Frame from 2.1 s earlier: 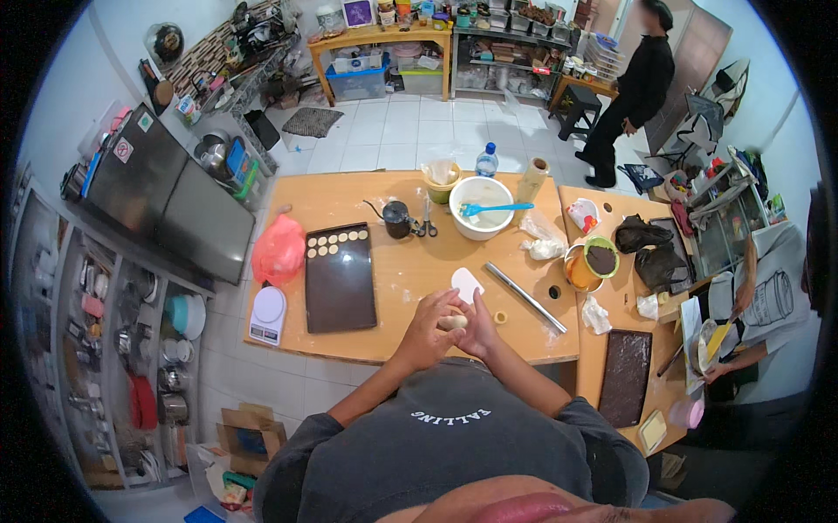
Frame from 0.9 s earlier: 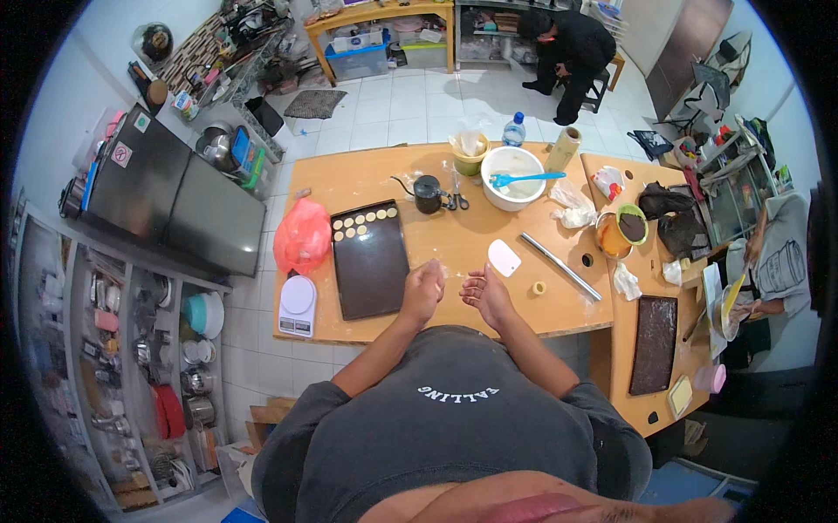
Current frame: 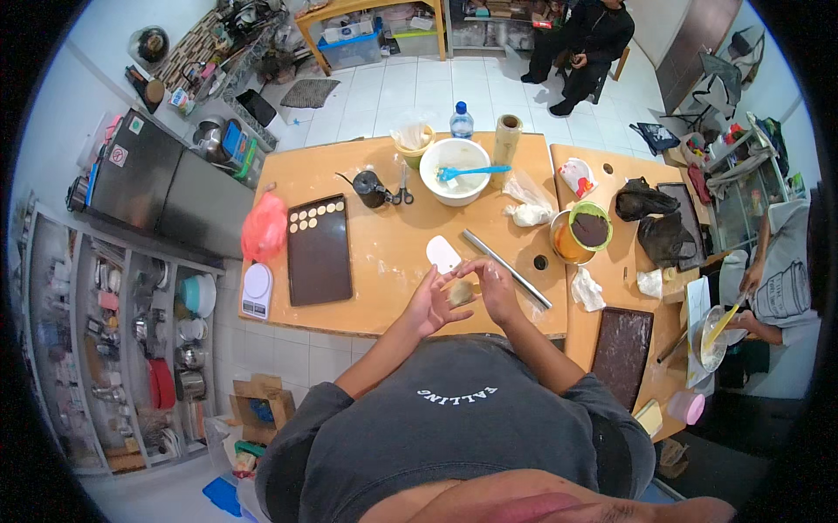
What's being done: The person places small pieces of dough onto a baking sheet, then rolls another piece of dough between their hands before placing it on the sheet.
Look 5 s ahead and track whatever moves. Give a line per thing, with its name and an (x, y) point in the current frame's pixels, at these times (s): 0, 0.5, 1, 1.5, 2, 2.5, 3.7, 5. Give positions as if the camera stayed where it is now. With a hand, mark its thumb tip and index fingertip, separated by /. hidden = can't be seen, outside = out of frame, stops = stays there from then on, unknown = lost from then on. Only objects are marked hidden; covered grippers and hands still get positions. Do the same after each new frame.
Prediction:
small pale dough ball: (460, 293) (469, 295) (479, 296) (380, 297) (319, 276) hidden (480, 291) hidden
left hand: (438, 267)/(463, 270) (432, 266)/(440, 284) (439, 282)/(423, 252) (378, 266)/(399, 274) (322, 273)/(322, 255) (307, 256)/(331, 256) (415, 270)/(426, 254) (303, 270)/(304, 252)
right hand: (485, 260)/(467, 275) (507, 251)/(495, 262) (490, 257)/(486, 281) (425, 252)/(403, 260) (375, 264)/(355, 271) (337, 255)/(332, 273) (475, 252)/(469, 275) (415, 248)/(400, 270)

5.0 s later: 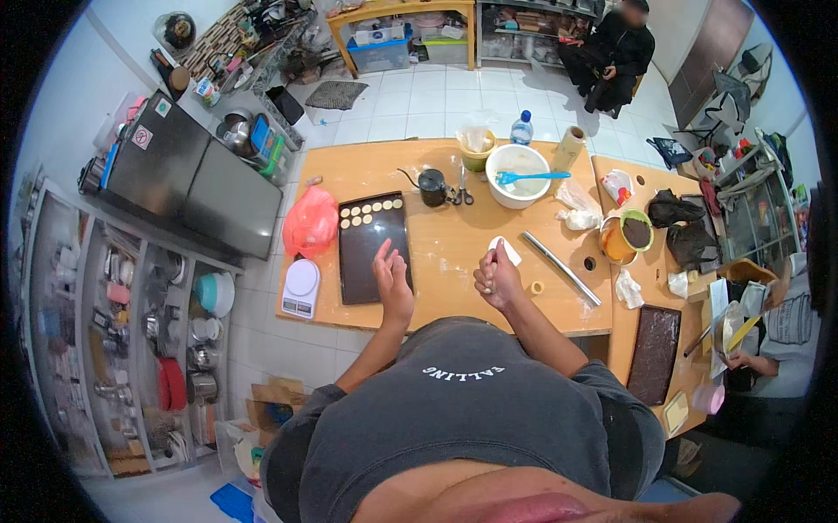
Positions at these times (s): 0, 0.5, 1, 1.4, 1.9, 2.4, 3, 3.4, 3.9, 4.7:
small pale dough ball: hidden (394, 290) (399, 278) (411, 283) (424, 288) (459, 282) (508, 273) (538, 267) (488, 274) (408, 284)
left hand: (398, 258)/(391, 241) (392, 260)/(404, 275) (392, 275)/(403, 255) (395, 259)/(407, 254) (423, 266)/(432, 277) (469, 258)/(475, 275) (566, 267)/(540, 235) (525, 249)/(540, 246) (520, 272)/(525, 271) (398, 261)/(426, 266)
right hand: (503, 242)/(490, 262) (435, 243)/(415, 245) (441, 256)/(418, 263) (471, 261)/(456, 276) (488, 258)/(474, 261) (527, 252)/(511, 261) (592, 241)/(583, 261) (614, 238)/(600, 213) (552, 268)/(538, 273) (431, 260)/(418, 265)

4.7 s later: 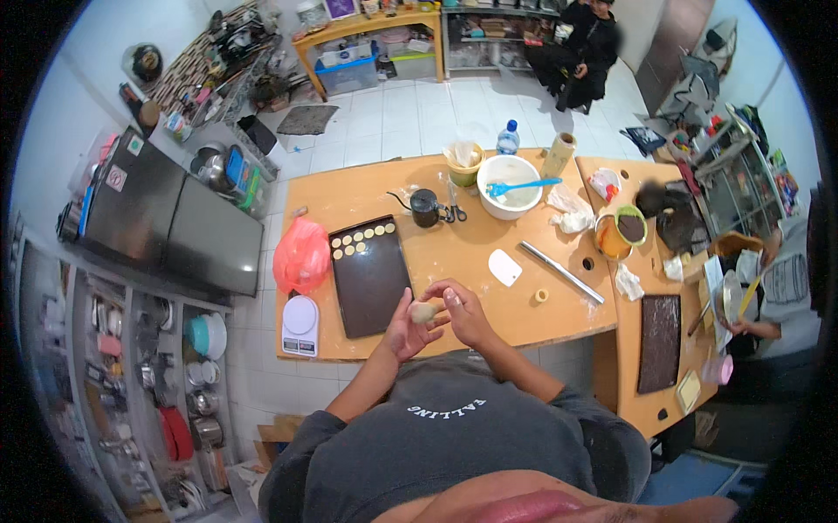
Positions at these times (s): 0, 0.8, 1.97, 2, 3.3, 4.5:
small pale dough ball: (420, 312) (467, 305) (574, 271) (569, 271) (441, 301) hidden
left hand: (407, 290)/(436, 291) (446, 296)/(427, 259) (581, 265)/(568, 240) (583, 266)/(568, 237) (440, 308)/(439, 281) (475, 259)/(488, 280)
right hand: (447, 286)/(432, 293) (479, 268)/(469, 290) (585, 250)/(563, 263) (587, 246)/(564, 260) (470, 273)/(444, 284) (535, 251)/(523, 259)

